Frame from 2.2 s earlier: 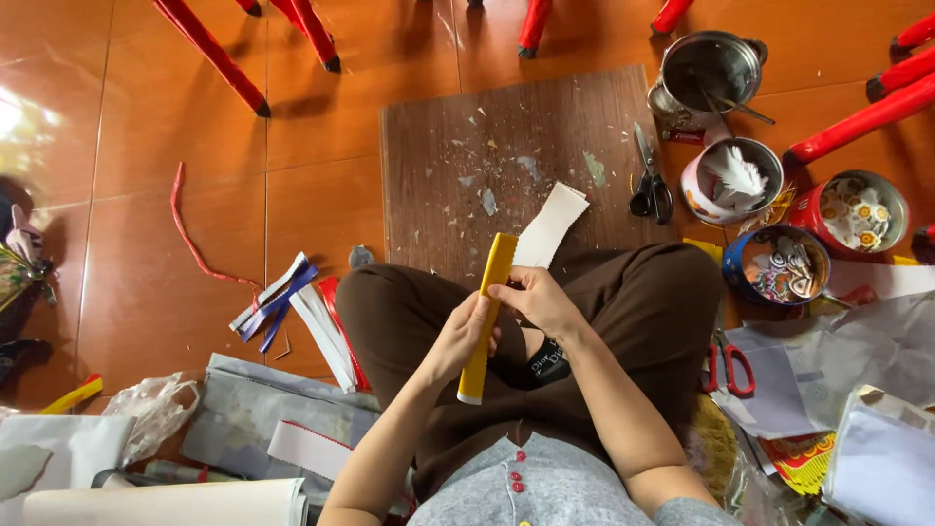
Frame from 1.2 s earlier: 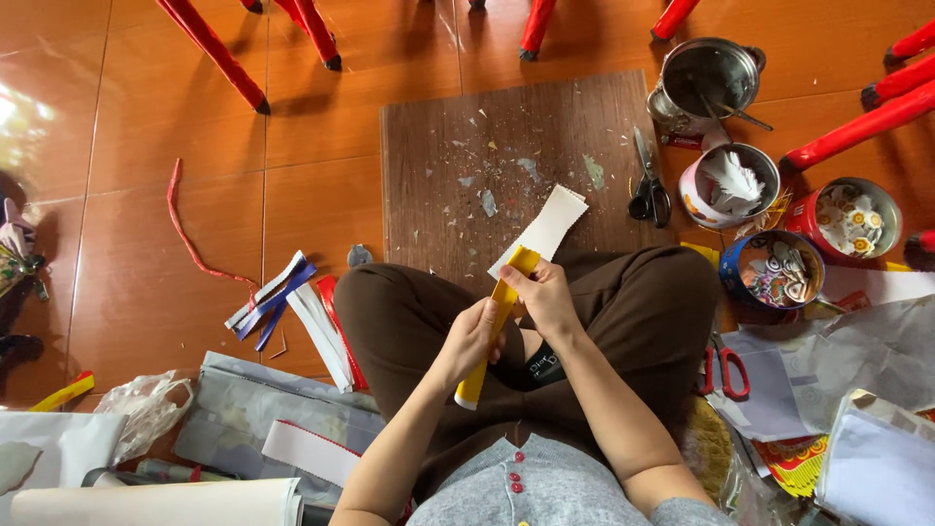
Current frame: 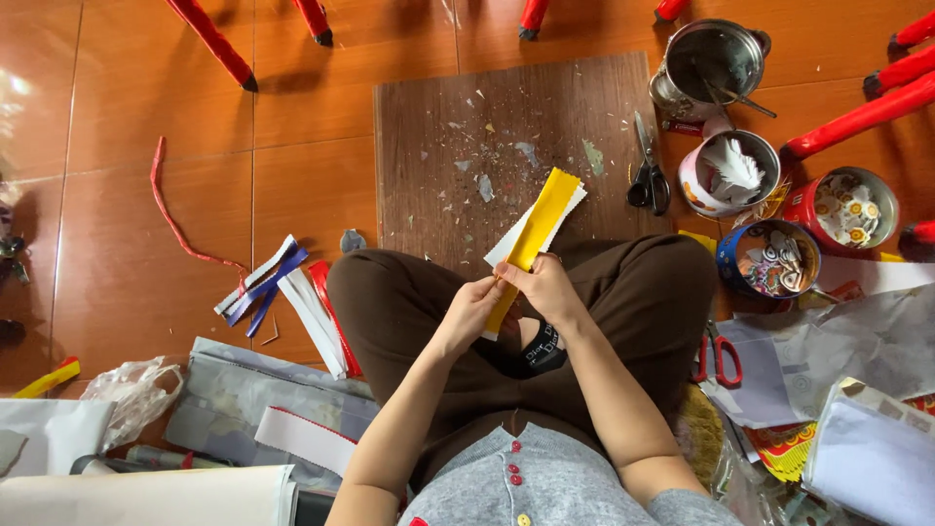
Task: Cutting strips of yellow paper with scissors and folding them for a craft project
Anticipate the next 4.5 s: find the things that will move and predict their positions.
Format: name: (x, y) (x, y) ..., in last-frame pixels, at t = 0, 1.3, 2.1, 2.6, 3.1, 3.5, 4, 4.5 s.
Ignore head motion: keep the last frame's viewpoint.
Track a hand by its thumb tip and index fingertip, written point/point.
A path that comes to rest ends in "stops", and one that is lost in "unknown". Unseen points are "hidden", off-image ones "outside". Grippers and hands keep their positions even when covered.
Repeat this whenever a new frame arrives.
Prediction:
folded yellow paper strip: (530, 248) (518, 211) (445, 168) (390, 242) (458, 247) (455, 252) (459, 245) (450, 228)
black-handled scissors: (647, 169) (655, 146) (638, 155) (529, 236) (472, 308) (476, 289) (469, 286) (458, 287)
left hand: (510, 283)/(520, 293) (497, 245)/(494, 252) (422, 204)/(416, 200) (368, 171)/(367, 196) (444, 186)/(450, 198) (443, 190)/(446, 205) (441, 192)/(444, 212) (435, 188)/(436, 211)
right hand: (498, 263)/(502, 273) (647, 173)/(651, 175) (613, 186)/(626, 176) (517, 267)/(510, 232) (462, 331)/(473, 248) (465, 305)/(477, 245) (457, 298)/(466, 253) (448, 315)/(459, 246)

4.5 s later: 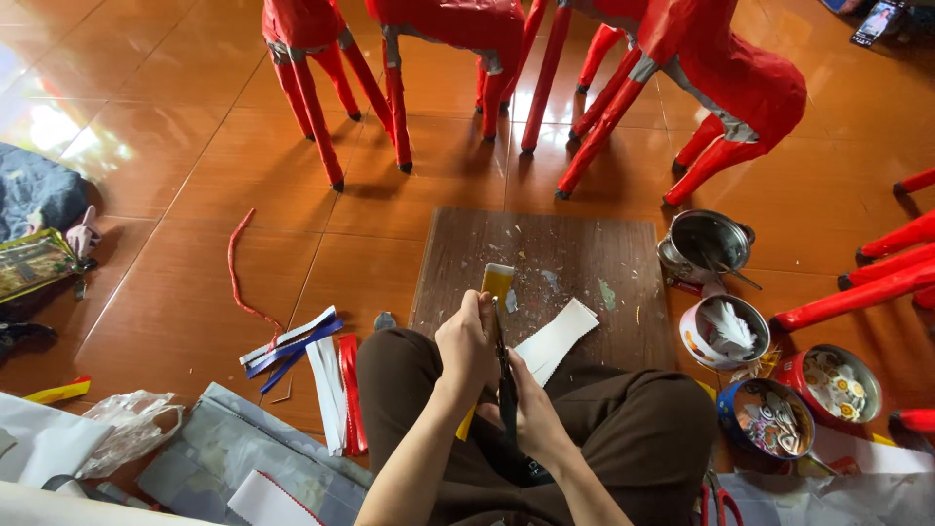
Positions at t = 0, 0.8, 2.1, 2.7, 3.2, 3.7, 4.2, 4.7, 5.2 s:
folded yellow paper strip: (491, 333) (487, 321) (509, 302) (507, 302) (498, 294) (492, 299) (493, 299) (499, 297) (482, 296)
left hand: (487, 299)/(482, 317) (477, 300)/(475, 318) (499, 296)/(498, 324) (496, 311)/(497, 336) (484, 305)/(484, 332) (480, 306)/(480, 329) (481, 307)/(485, 328) (484, 310)/(485, 336) (475, 306)/(470, 327)
right hand: (476, 406)/(494, 350) (476, 411)/(491, 351) (490, 393)/(508, 343) (489, 390)/(498, 352) (481, 398)/(493, 361) (477, 411)/(493, 351) (477, 405)/(491, 356) (483, 397)/(493, 359) (479, 412)/(491, 357)

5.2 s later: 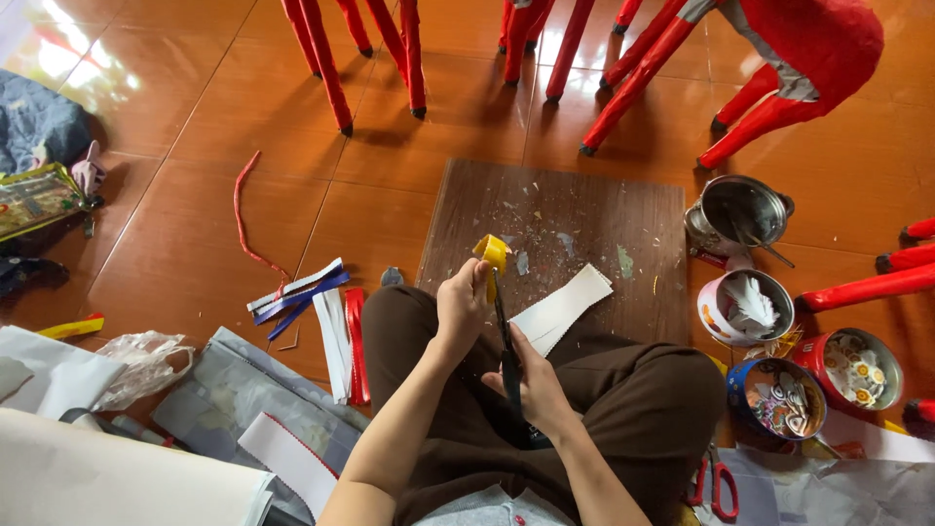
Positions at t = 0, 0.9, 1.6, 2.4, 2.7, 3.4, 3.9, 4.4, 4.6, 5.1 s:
folded yellow paper strip: (492, 257) (498, 265) (446, 251) (362, 260) stops
yellow paper strip with white back: (561, 311) (561, 311) (561, 311) (561, 311) (560, 303) (547, 291) (508, 311) (496, 370) (497, 375) (522, 341)
black-handled scissors: (507, 345) (514, 332) (487, 374) (587, 327) (586, 314) (641, 293) stops
left hand: (485, 267)/(478, 289) (473, 24)/outside (434, 251)/(435, 238) (536, 305)/(525, 289) (556, 333)/(534, 301) (558, 300)/(548, 284) (529, 285)/(535, 285) (531, 346)/(543, 326) (537, 346)/(551, 332) (528, 362)/(529, 364)
right hand: (482, 375)/(498, 320) (495, 356)/(511, 319) (492, 397)/(489, 371) (593, 329)/(579, 328) (581, 323)/(576, 326) (588, 297)/(588, 296) (523, 346)/(525, 330) (537, 311)/(538, 286) (531, 322)/(538, 295) (529, 346)/(525, 325)

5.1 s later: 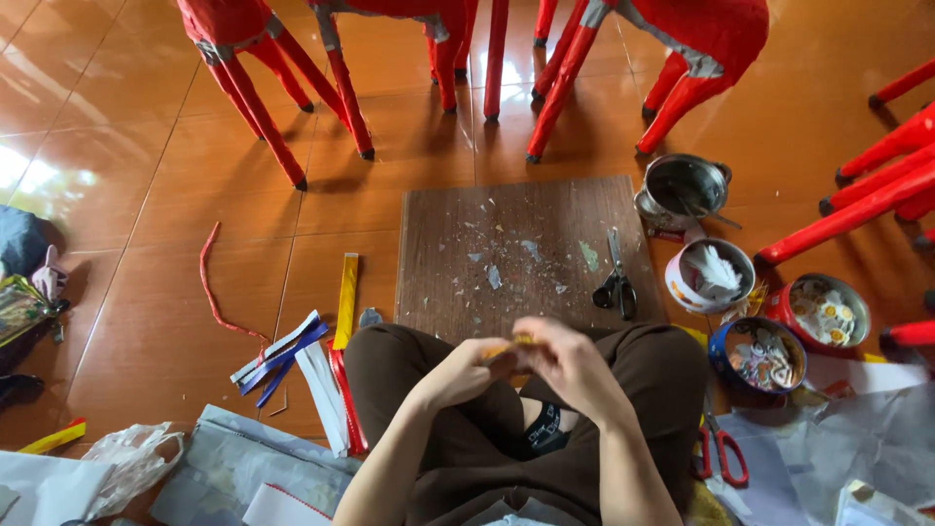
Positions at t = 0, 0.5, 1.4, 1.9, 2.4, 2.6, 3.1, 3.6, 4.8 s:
yellow paper strip with white back: (508, 348) (522, 318) (512, 325) (509, 338) (498, 401) (492, 412) (491, 385) (490, 385) (558, 323)
left hand: (519, 368)/(520, 369) (438, 321)/(448, 300) (421, 315)/(435, 304) (436, 344)/(447, 330) (412, 441)/(458, 395) (495, 404)/(507, 412) (497, 378)/(511, 382) (491, 370)/(505, 384) (509, 383)/(523, 402)
right hand: (515, 351)/(508, 333) (604, 321)/(607, 337) (596, 325)/(603, 340) (590, 335)/(585, 341) (580, 367)/(568, 375) (561, 368)/(537, 368) (493, 358)/(488, 350) (487, 349)/(486, 350) (522, 334)/(522, 342)

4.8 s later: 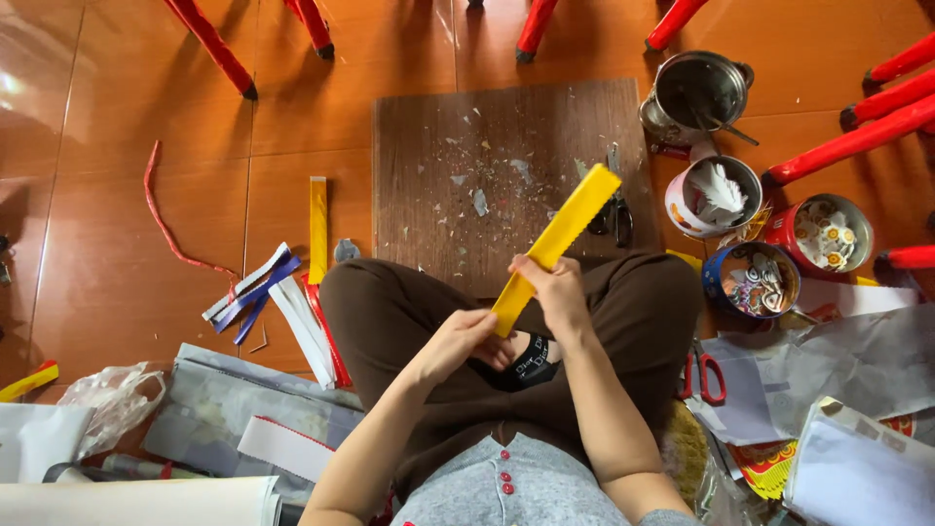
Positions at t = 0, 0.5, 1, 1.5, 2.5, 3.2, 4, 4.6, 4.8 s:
yellow paper strip with white back: (552, 248) (523, 260) (507, 290) (544, 202) (486, 261) (471, 299) (451, 289) (457, 284) (446, 272)
black-handled scissors: (617, 209) (617, 209) (617, 209) (617, 209) (622, 187) (501, 263) (474, 317) (476, 302) (473, 315)
left hand: (498, 313)/(513, 330) (500, 297)/(509, 317) (484, 312)/(495, 332) (462, 266)/(474, 264) (449, 194)/(454, 196) (446, 206)/(457, 224) (430, 226)/(435, 248) (441, 242)/(445, 264) (430, 239)/(435, 261)
right hand: (512, 260)/(513, 269) (493, 265)/(498, 276) (543, 222)/(543, 224) (530, 188)/(531, 189) (611, 219)/(626, 189) (485, 304)/(491, 255) (456, 355)/(463, 286) (464, 339)/(470, 286) (456, 355)/(464, 282)

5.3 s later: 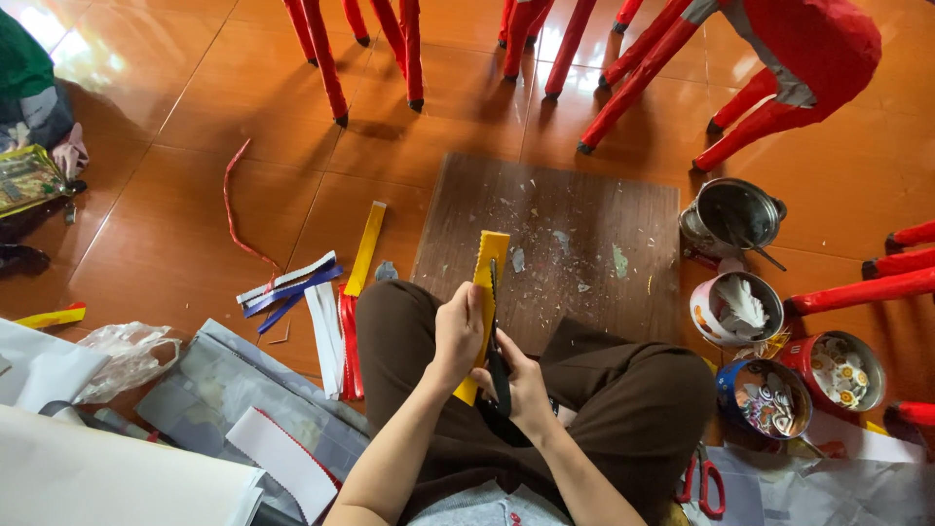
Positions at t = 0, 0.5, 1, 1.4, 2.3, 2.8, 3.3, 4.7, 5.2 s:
yellow paper strip with white back: (484, 314) (472, 301) (473, 285) (480, 276) (482, 279) (470, 268) (468, 270) (448, 268) (438, 269)
black-handled scissors: (495, 343) (485, 347) (486, 349) (489, 342) (496, 349) (484, 354) (483, 356) (476, 331) (475, 334)
left hand: (477, 287)/(474, 311) (463, 278)/(462, 299) (464, 278)/(463, 301) (469, 289)/(472, 308) (470, 290)/(473, 313) (457, 284)/(457, 308) (453, 282)/(454, 307) (436, 269)/(444, 292) (432, 271)/(443, 281)
right hand: (471, 372)/(484, 332) (461, 376)/(473, 339) (464, 381)/(479, 333) (465, 370)/(476, 337) (472, 381)/(492, 330) (462, 382)/(477, 334) (462, 392)/(481, 336) (468, 371)/(482, 324) (467, 365)/(481, 324)

